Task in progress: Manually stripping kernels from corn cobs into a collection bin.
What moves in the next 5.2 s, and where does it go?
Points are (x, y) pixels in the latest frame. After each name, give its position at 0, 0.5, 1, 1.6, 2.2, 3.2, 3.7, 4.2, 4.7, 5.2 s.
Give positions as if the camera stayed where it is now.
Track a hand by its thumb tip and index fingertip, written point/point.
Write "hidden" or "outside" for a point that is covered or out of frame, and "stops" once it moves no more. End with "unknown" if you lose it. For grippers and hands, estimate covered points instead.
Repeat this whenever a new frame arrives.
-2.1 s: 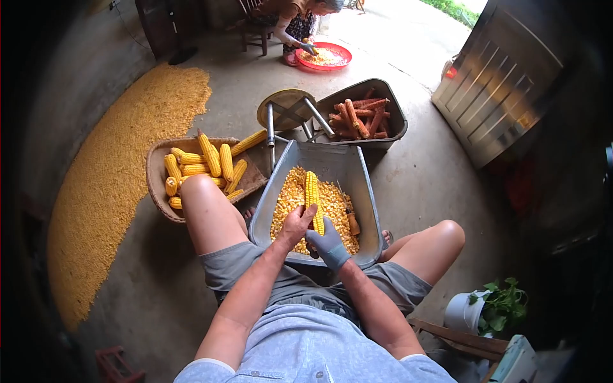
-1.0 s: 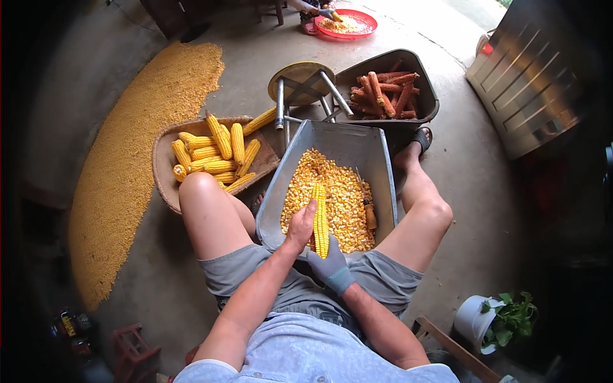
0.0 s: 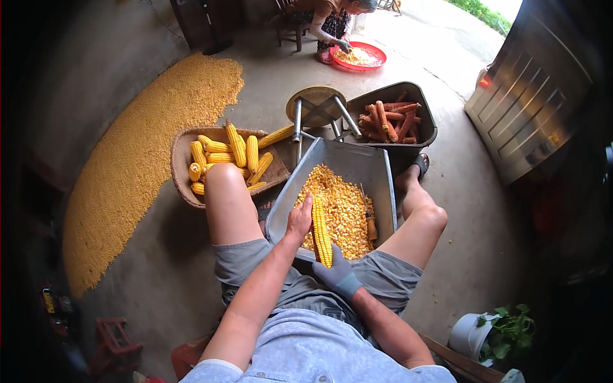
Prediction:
partly shelled yellow corn cob: (321, 231) (322, 232) (324, 232) (325, 230) (328, 227) (336, 223) (338, 219) (335, 216) (340, 216) (340, 218)
left hand: (307, 196)/(317, 209) (310, 196)/(318, 211) (315, 199)/(322, 214) (319, 206)/(324, 219) (324, 211)/(328, 225) (332, 219)/(338, 230) (330, 221)/(337, 229) (323, 215)/(332, 223) (330, 218)/(337, 225) (328, 216)/(336, 220)
right hand: (315, 265)/(328, 245) (315, 264)/(330, 246) (317, 262)/(329, 248) (316, 259)/(330, 247) (317, 254)/(329, 244) (322, 245)/(332, 238) (324, 240)/(333, 237) (324, 239)/(332, 234) (324, 237)/(329, 233) (345, 193)/(342, 200)

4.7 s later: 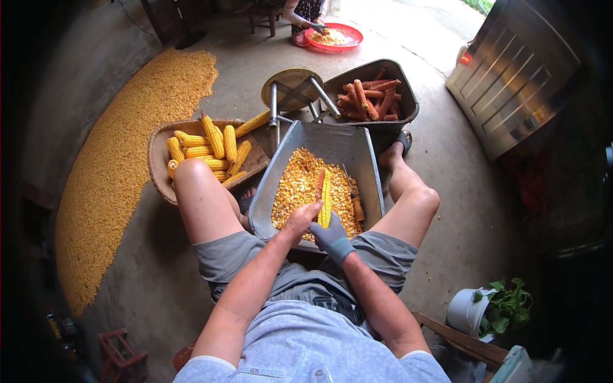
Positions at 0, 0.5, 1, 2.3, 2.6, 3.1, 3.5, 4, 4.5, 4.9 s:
partly shelled yellow corn cob: (325, 199) (326, 201) (328, 201) (330, 200) (332, 201) (328, 204) (323, 206) (316, 208) (308, 194) (314, 193)
left hand: (315, 203)/(322, 209) (313, 200)/(322, 203) (318, 207)/(317, 216) (312, 206)/(312, 215) (317, 208)/(314, 216) (322, 208)/(316, 221) (316, 204)/(313, 218) (317, 200)/(314, 210) (308, 191)/(307, 206) (303, 188)/(309, 199)
right hand: (310, 223)/(316, 218) (329, 175)/(326, 182) (334, 177)/(335, 186) (337, 174)/(335, 181) (339, 175)/(337, 182) (332, 177)/(333, 185) (325, 178)/(329, 188) (324, 178)/(318, 187) (305, 216)/(313, 214) (310, 217)/(315, 214)

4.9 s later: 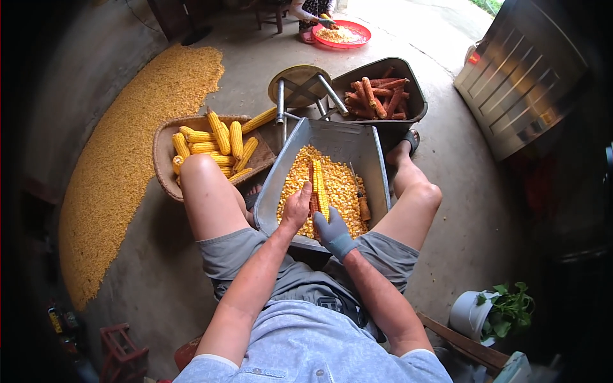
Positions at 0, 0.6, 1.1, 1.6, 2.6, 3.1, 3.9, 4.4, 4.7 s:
partly shelled yellow corn cob: (319, 191) (311, 198) (312, 204) (311, 207) (318, 204) (326, 199) (329, 204) (333, 200) (329, 199)
left hand: (307, 186)/(314, 198) (305, 184)/(308, 197) (299, 181)/(305, 194) (297, 177)/(304, 190) (307, 187)/(310, 196) (311, 191)/(303, 186) (322, 199)/(337, 208) (333, 232)/(327, 224) (330, 229)/(327, 224)
right hand: (314, 216)/(320, 213) (309, 225)/(319, 216) (309, 232)/(321, 221) (309, 237)/(323, 222) (314, 233)/(327, 222) (319, 224)/(332, 217) (336, 179)/(331, 186) (340, 180)/(341, 189) (344, 178)/(342, 186)

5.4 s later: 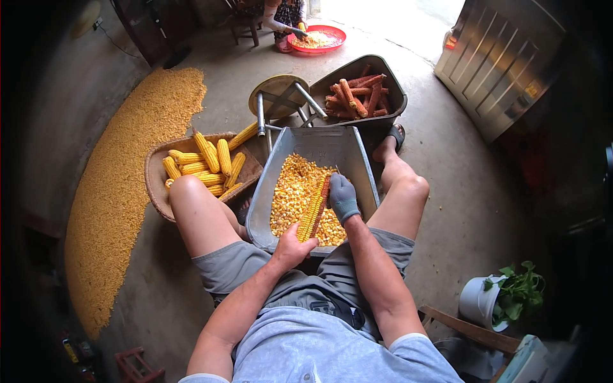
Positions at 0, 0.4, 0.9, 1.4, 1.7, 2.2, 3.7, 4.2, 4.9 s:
partly shelled yellow corn cob: (315, 208) (312, 208) (308, 208) (308, 206) (310, 203) (307, 203) (301, 201) (300, 199) (310, 201)
left hand: (316, 243)/(308, 235) (316, 238)/(309, 232) (315, 238)/(300, 213) (317, 236)/(301, 207) (319, 235)/(305, 209) (315, 232)/(305, 209) (315, 230)/(305, 210) (315, 225)/(308, 210) (314, 231)/(299, 203)
right hand: (331, 174)/(328, 184) (329, 178)/(326, 186) (315, 188)/(315, 202) (310, 192)/(313, 205) (315, 191)/(317, 199) (309, 201)/(312, 207) (303, 207)/(308, 211) (302, 211)/(309, 204) (307, 203)/(312, 210)

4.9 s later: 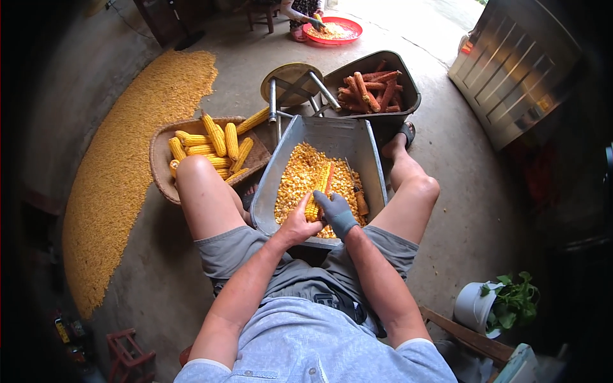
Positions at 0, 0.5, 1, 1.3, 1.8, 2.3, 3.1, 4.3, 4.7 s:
partly shelled yellow corn cob: (320, 191) (310, 182) (317, 182) (316, 180) (317, 183) (321, 184) (328, 189) (332, 194) (333, 197)
left hand: (321, 222)/(308, 192) (303, 187)/(313, 196) (303, 188)/(316, 201) (304, 191)/(315, 197) (305, 191)/(317, 200) (309, 194)/(321, 199) (316, 203)/(317, 200) (320, 211)/(323, 209) (323, 213)/(322, 206)
right hand: (317, 193)/(320, 201) (316, 194)/(315, 203) (323, 197)/(324, 201) (314, 194)/(315, 203) (324, 186)/(320, 199) (328, 185)/(325, 197) (340, 172)/(333, 189) (352, 165)/(344, 178) (357, 164)/(347, 179)

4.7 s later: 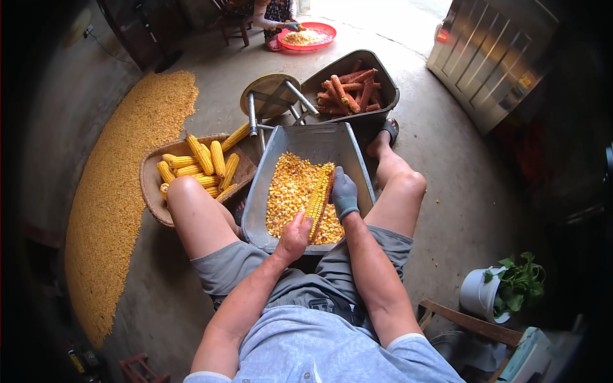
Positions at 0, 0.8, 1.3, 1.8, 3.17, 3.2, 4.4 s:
partly shelled yellow corn cob: (319, 203) (319, 204) (318, 202) (314, 200) (310, 198) (308, 198) (295, 192)
left hand: (310, 220)/(309, 213) (314, 225)/(313, 216) (315, 227)/(308, 214) (309, 219)/(306, 211) (306, 215)/(302, 209) (305, 215)/(300, 209) (293, 207)/(293, 205)
right hand: (339, 167)/(332, 183) (330, 167)/(330, 181) (342, 165)/(333, 181) (334, 171)/(331, 180) (320, 179)/(317, 192) (317, 180)/(315, 195) (298, 196)/(303, 209)

